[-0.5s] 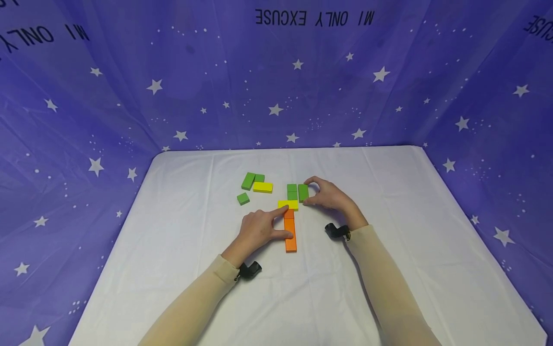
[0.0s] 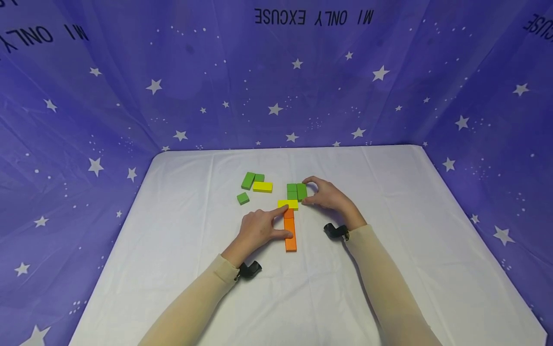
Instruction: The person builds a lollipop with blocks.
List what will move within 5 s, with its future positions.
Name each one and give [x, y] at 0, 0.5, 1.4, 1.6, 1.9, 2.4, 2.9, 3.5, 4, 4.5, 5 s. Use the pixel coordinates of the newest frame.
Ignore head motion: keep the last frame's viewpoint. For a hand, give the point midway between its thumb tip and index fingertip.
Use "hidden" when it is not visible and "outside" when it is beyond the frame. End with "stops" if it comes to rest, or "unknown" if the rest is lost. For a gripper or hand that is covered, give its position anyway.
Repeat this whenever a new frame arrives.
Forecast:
right hand: [301, 193] [301, 193] [303, 183] [303, 182] [299, 189] [293, 207] [291, 211] stops

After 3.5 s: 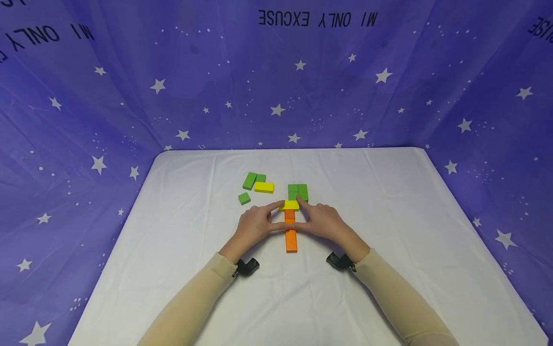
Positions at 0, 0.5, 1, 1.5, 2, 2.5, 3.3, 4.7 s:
small green square block: [245, 198] [245, 198] [245, 198] [245, 197] [260, 200] [271, 196] [280, 193] [284, 196]
left hand: [285, 215] [252, 194] [241, 197] [240, 200] [256, 202] [267, 198] [276, 194] [279, 195]

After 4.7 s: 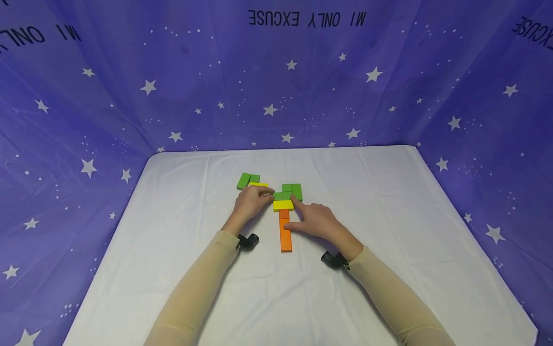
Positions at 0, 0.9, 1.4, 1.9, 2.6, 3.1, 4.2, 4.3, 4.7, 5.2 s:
small green square block: [255, 178] [255, 178] [255, 178] [257, 178] [261, 181] [255, 188] [249, 189] [248, 187] [260, 178] [279, 183]
yellow rectangular block: [258, 185] [258, 185] [258, 185] [261, 188] [261, 192] [253, 198] [250, 200] stops
left hand: [272, 195] [263, 180] [253, 175] [255, 176] [259, 182] [250, 188] [243, 190] [243, 188] [255, 180] [275, 184]

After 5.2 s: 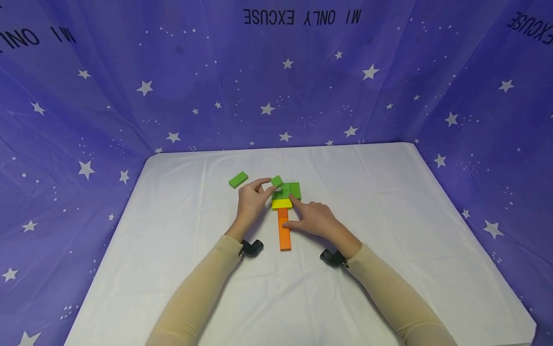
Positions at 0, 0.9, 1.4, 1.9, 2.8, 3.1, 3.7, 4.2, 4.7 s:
left hand: [273, 183] [270, 184] [270, 186] [271, 187] [268, 179] [250, 170] [231, 173] [230, 176] [228, 179]

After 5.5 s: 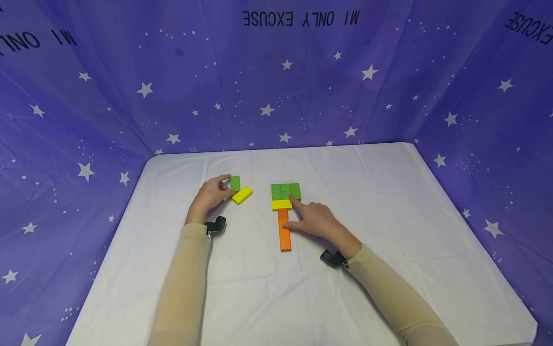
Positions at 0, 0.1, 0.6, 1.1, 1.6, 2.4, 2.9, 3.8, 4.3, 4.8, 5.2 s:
green rectangular block: [235, 184] [235, 184] [233, 183] [236, 175] [250, 175] [265, 187] [263, 190] [266, 193] stops
left hand: [230, 184] [229, 184] [228, 184] [230, 176] [246, 176] [261, 188] stops

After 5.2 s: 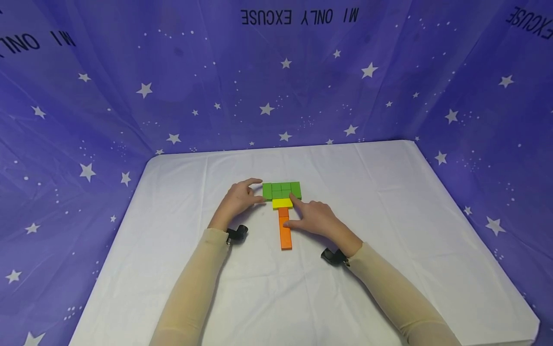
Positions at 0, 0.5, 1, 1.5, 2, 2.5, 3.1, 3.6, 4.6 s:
yellow rectangular block: [243, 193] [243, 193] [241, 192] [240, 192] [245, 185] [252, 179] [265, 176] [274, 176] [280, 178]
left hand: [262, 190] [242, 186] [232, 192] [231, 195] [235, 189] [244, 183] [257, 179] [266, 178] [271, 179]

